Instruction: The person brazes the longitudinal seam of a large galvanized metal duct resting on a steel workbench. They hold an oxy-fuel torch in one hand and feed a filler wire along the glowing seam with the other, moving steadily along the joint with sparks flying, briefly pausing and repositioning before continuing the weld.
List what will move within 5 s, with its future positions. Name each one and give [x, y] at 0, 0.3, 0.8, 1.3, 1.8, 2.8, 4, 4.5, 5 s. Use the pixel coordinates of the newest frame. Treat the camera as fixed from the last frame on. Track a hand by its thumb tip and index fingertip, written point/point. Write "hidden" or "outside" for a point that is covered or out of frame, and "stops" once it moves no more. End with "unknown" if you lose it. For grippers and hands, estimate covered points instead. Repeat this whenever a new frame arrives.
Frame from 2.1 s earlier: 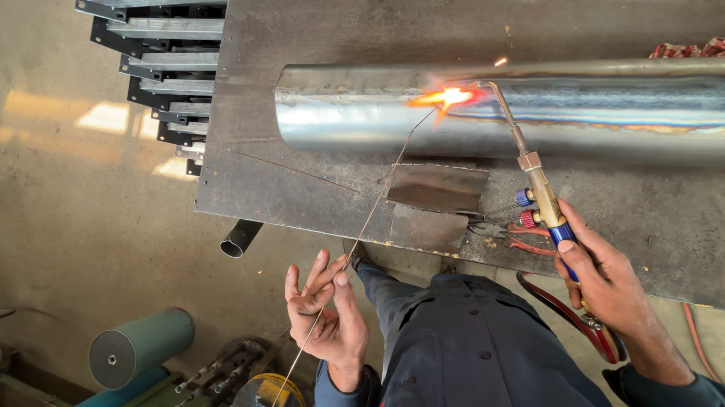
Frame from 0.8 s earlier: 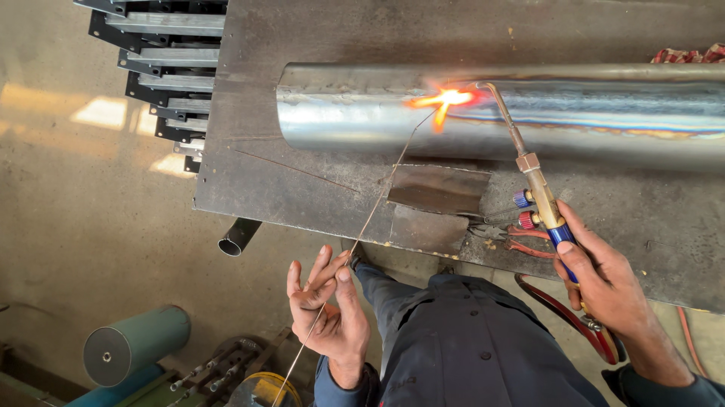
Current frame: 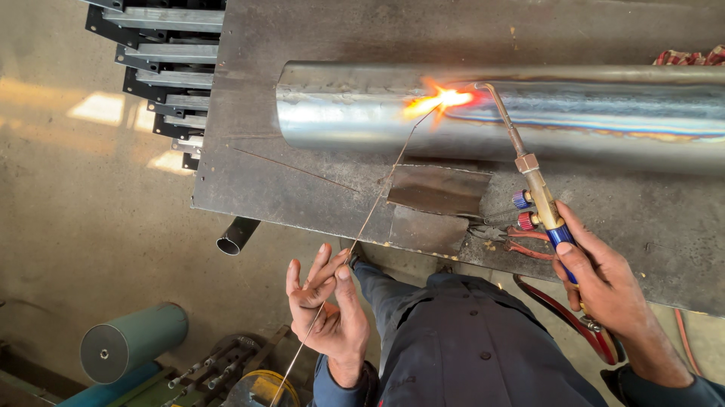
brass oxy-fuel torch with blue handle: [539, 191] [539, 191] [538, 191] [533, 190] [531, 188] stops
left hand: [343, 269]/[332, 281] [342, 267]/[331, 281] [342, 265]/[331, 280] [339, 264]/[329, 279] [339, 261]/[329, 277] [341, 257]/[332, 269] [341, 254]/[332, 262] stops
right hand: [562, 248]/[558, 205] [559, 246]/[558, 205] [559, 245]/[558, 205] [558, 246]/[553, 203] [556, 244]/[552, 201] stops

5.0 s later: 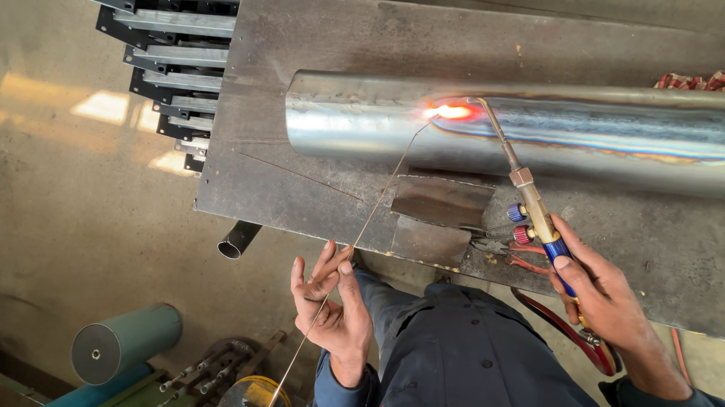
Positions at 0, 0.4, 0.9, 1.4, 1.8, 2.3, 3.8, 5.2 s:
brass oxy-fuel torch with blue handle: [534, 203] [532, 202] [532, 202] [528, 202] [527, 200] [525, 201] [521, 200] [517, 197]
left hand: [344, 265]/[337, 273] [345, 265]/[337, 275] [347, 261]/[340, 268] [347, 261]/[339, 265] [347, 258]/[341, 267] [348, 256]/[340, 262] [346, 254]/[337, 259] [347, 247]/[338, 255]
right hand: [557, 259]/[553, 219] [555, 258]/[554, 219] [556, 258]/[552, 218] [552, 257]/[548, 217] [549, 254]/[545, 215] [549, 257]/[544, 215] [545, 254]/[540, 214] [543, 251]/[538, 211]

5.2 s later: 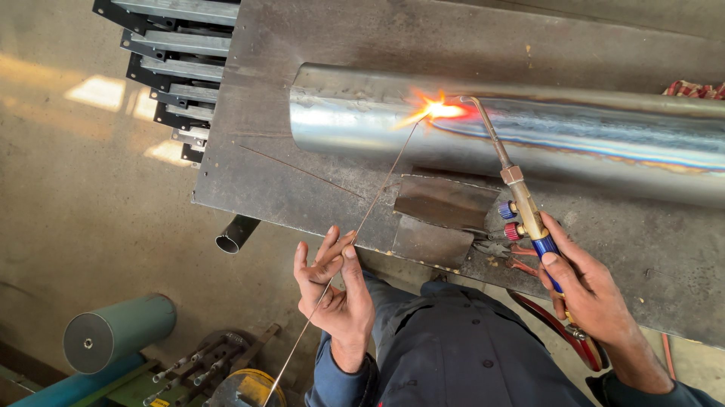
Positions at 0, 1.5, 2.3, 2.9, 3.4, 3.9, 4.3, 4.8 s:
brass oxy-fuel torch with blue handle: [523, 201] [524, 201] [523, 201] [519, 200] [531, 210] [533, 219] [488, 223] [431, 233]
long thin filler wire: [341, 259] [340, 261] [338, 265] [337, 263] [356, 219] [357, 210] [297, 230] [226, 219]
left hand: [349, 250]/[339, 257] [353, 246]/[338, 247] [353, 244]/[336, 244] [352, 241]/[339, 247] [344, 239]/[336, 250] [332, 247]/[331, 246] [287, 256]/[293, 250] [224, 233]/[230, 228]
right hand: [548, 258]/[545, 216] [547, 257]/[543, 216] [548, 258]/[543, 216] [545, 256]/[540, 214] [547, 274]/[545, 227] [541, 284]/[545, 237] [475, 291]/[495, 248] [402, 299]/[433, 259]

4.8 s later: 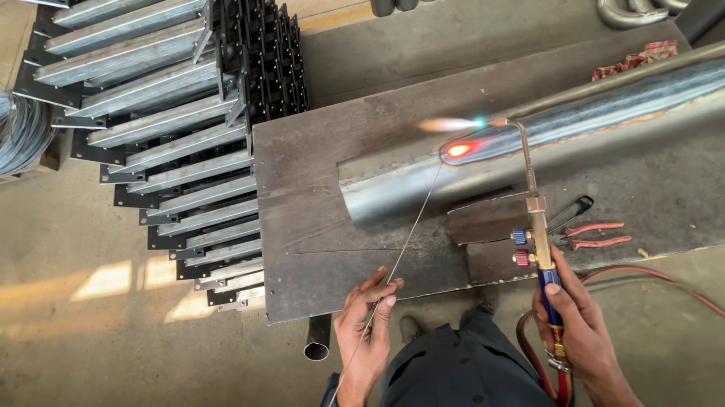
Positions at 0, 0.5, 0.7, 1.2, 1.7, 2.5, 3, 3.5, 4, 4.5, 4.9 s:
brass oxy-fuel torch with blue handle: [539, 228] [547, 222] [560, 212] [556, 209] [546, 216] stops
long thin filler wire: [387, 283] [399, 286] [417, 284] [407, 280] [396, 268] [398, 269] [401, 270] [401, 269] [400, 272] stops
left hand: [391, 295]/[394, 289] [403, 287]/[402, 279] [419, 285]/[414, 280] [406, 287]/[400, 296] [384, 293]/[377, 304] [385, 293]/[377, 309] [390, 291]/[384, 305] stops
right hand: [551, 291]/[551, 250] [572, 279]/[560, 240] [591, 265]/[574, 227] [589, 260]/[578, 225] [573, 266]/[567, 232] stops

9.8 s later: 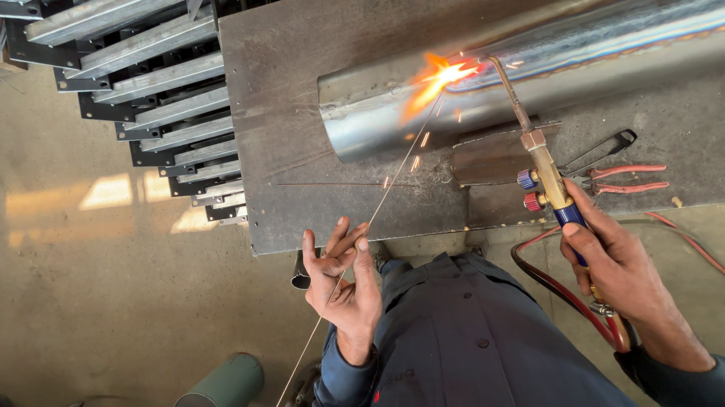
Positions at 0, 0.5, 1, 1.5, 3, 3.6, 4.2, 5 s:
left hand: [361, 243]/[351, 262] [359, 233]/[349, 251] [358, 233]/[347, 247] [360, 230]/[348, 246] [359, 233]/[348, 251] [360, 227]/[350, 248] stops

